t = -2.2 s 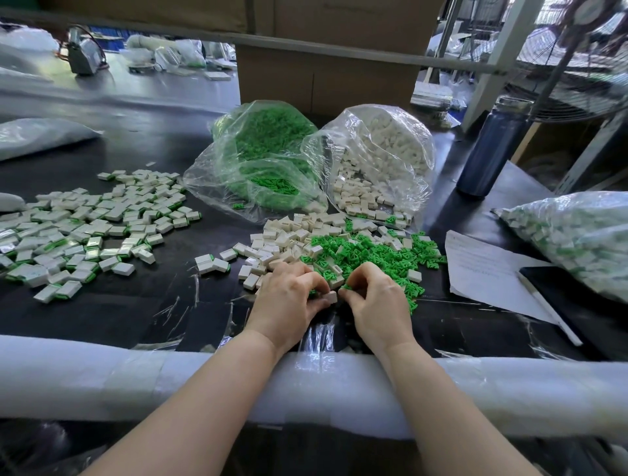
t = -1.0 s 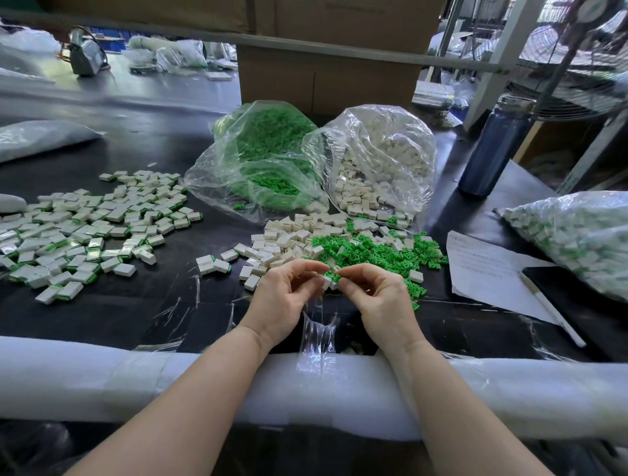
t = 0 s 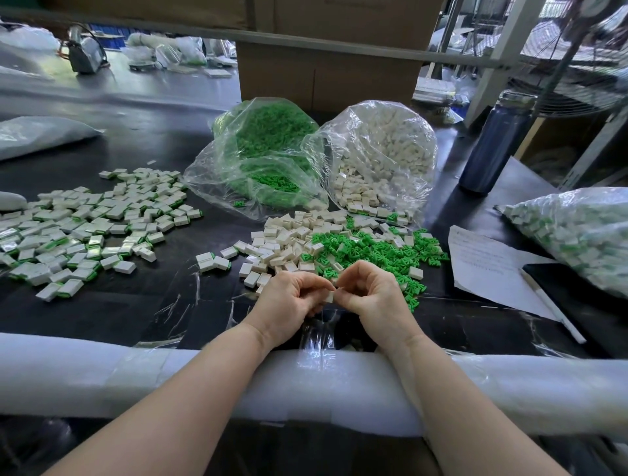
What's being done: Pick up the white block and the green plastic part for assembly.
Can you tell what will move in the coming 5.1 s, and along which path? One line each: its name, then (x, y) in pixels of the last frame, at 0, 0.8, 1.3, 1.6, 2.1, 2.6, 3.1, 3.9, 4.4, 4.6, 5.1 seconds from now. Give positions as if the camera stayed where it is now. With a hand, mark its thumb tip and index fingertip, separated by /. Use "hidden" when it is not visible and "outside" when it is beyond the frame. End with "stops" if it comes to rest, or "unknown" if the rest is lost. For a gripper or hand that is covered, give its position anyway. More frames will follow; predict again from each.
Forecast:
left hand: (327, 290)/(339, 289) (329, 283)/(335, 281) (331, 283)/(338, 278) (329, 288)/(338, 284) (333, 288)/(340, 282) (335, 295)/(348, 286) (336, 296)/(345, 288) stops
right hand: (329, 294)/(335, 286) (334, 283)/(335, 286) (330, 282)/(334, 285) (325, 287)/(331, 289) (323, 276)/(315, 287) (324, 285)/(316, 289) (325, 286)/(316, 293) (328, 286)/(318, 296) stops

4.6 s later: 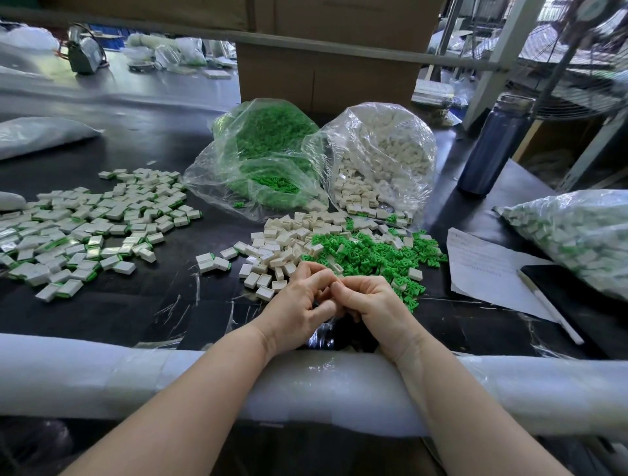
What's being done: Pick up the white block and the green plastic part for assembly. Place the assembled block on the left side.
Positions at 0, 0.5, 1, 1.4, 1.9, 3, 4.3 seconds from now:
small white block: hidden hidden (330, 281) (330, 285) (273, 248) (233, 263) (233, 263)
green plastic clip: hidden hidden (333, 280) (334, 282) (277, 247) hidden hidden
left hand: (336, 299)/(343, 293) (339, 299)/(343, 296) (334, 283)/(338, 280) (338, 285)/(339, 283) (274, 249)/(276, 233) (301, 271)/(305, 240) (317, 284)/(322, 271)
right hand: (328, 286)/(318, 298) (329, 287)/(320, 297) (335, 273)/(329, 268) (334, 280)/(336, 284) (347, 269)/(351, 282) (366, 279)/(368, 264) (340, 280)/(336, 279)

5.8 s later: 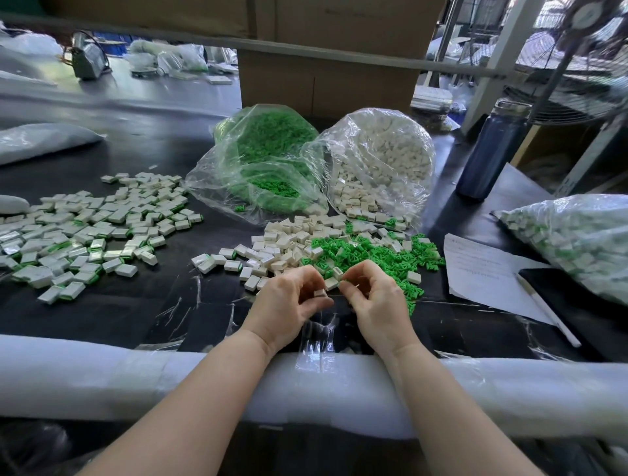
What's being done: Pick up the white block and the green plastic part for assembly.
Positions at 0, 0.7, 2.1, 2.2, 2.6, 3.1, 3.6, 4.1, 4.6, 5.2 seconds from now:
left hand: (333, 300)/(325, 290) (325, 289)/(328, 286) (325, 295)/(334, 296) (326, 298)/(334, 299) (329, 293)/(333, 280) (326, 285)/(330, 286) (328, 295)/(331, 300) (331, 297)/(329, 287) (328, 294)/(334, 298) (332, 295)/(335, 300)
right hand: (338, 281)/(341, 283) (338, 283)/(337, 283) (327, 300)/(332, 292) (327, 303)/(331, 295) (332, 286)/(333, 285) (332, 284)/(333, 290) (328, 293)/(331, 301) (332, 287)/(332, 287) (330, 290)/(333, 296) (328, 290)/(332, 296)

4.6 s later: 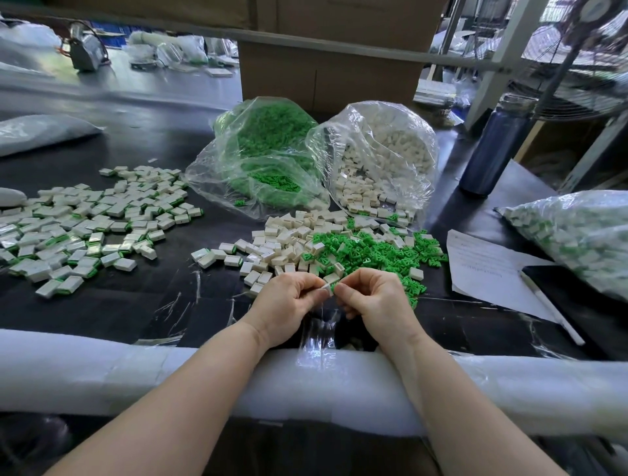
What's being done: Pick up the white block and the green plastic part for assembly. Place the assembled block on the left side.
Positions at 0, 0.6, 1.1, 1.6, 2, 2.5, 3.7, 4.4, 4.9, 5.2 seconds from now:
small white block: (326, 290) (329, 288) (319, 287) hidden hidden hidden hidden (330, 283) (327, 285) (279, 250)
green plastic clip: (331, 290) (328, 287) (326, 285) hidden hidden hidden hidden (332, 282) (330, 283) (283, 249)
left hand: (329, 290)/(336, 294) (333, 291)/(336, 296) (324, 290)/(334, 289) (336, 291)/(344, 285) (336, 295)/(346, 288) (334, 300)/(344, 293) (338, 305)/(348, 295) (335, 287)/(342, 281) (332, 287)/(335, 282) (280, 250)/(283, 235)
right hand: (331, 286)/(334, 292) (330, 286)/(334, 292) (325, 287)/(329, 289) (324, 275)/(311, 288) (322, 284)/(314, 292) (324, 288)/(315, 299) (324, 288)/(318, 303) (332, 272)/(323, 279) (330, 280)/(332, 286) (350, 269)/(353, 278)

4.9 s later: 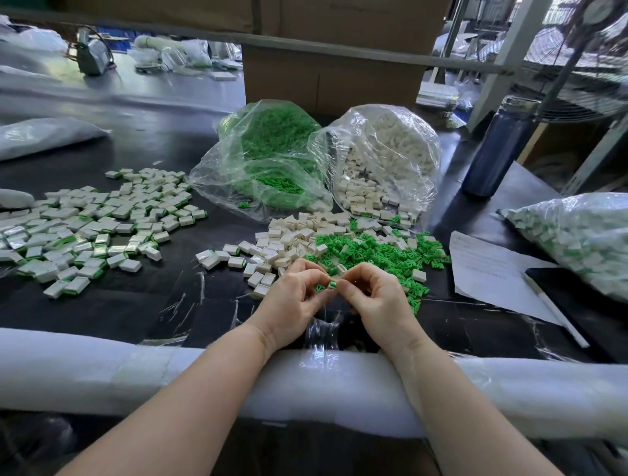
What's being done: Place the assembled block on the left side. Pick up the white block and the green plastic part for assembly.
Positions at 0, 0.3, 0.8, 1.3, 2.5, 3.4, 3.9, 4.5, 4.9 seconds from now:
small white block: (330, 287) (282, 251) hidden hidden hidden hidden hidden hidden hidden
green plastic clip: (333, 285) (286, 250) hidden hidden hidden hidden hidden hidden hidden
small white block: hidden hidden hidden hidden (332, 289) (332, 292) (332, 306) (330, 288) (331, 289)
green plastic clip: hidden (354, 297) (354, 297) hidden (339, 283) (338, 290) stops
left hand: (335, 288)/(338, 284) (283, 252)/(287, 236) (256, 259)/(234, 245) (288, 269)/(275, 271) (332, 291)/(334, 285) (332, 291)/(338, 287) (333, 302)/(339, 298) (335, 287)/(334, 281) (331, 286)/(335, 286)
right hand: (333, 281)/(335, 287) (352, 271)/(355, 279) (366, 277)/(365, 278) (346, 283)/(358, 288) (338, 284)/(341, 279) (336, 290)/(339, 286) (333, 304)/(338, 299) (337, 281)/(336, 284) (334, 282)/(336, 291)

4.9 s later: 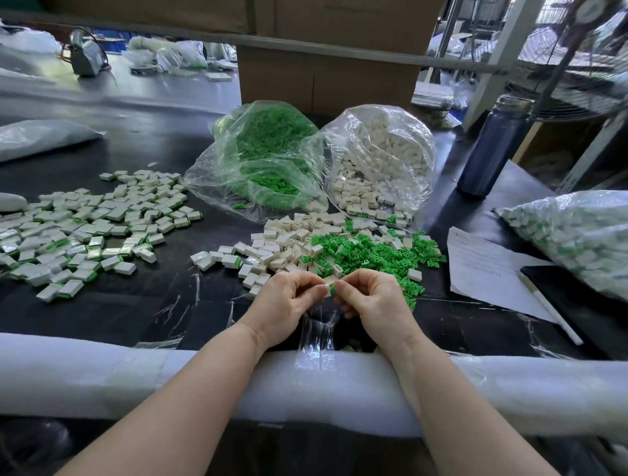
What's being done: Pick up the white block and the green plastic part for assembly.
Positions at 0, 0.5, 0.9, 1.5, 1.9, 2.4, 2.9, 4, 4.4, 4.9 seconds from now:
left hand: (327, 286)/(331, 286) (328, 295)/(331, 294) (330, 288)/(334, 283) (326, 285)/(333, 285) (326, 290)/(331, 289) (331, 289)/(329, 283) (327, 292)/(333, 293) (325, 287)/(333, 287) (331, 290)/(339, 284) (332, 298)/(343, 290)
right hand: (330, 283)/(331, 291) (329, 289)/(332, 298) (329, 280)/(332, 289) (332, 281)/(332, 286) (328, 284)/(331, 293) (334, 283)/(333, 282) (330, 287)/(331, 293) (326, 283)/(330, 287) (323, 278)/(314, 290) (322, 287)/(313, 296)

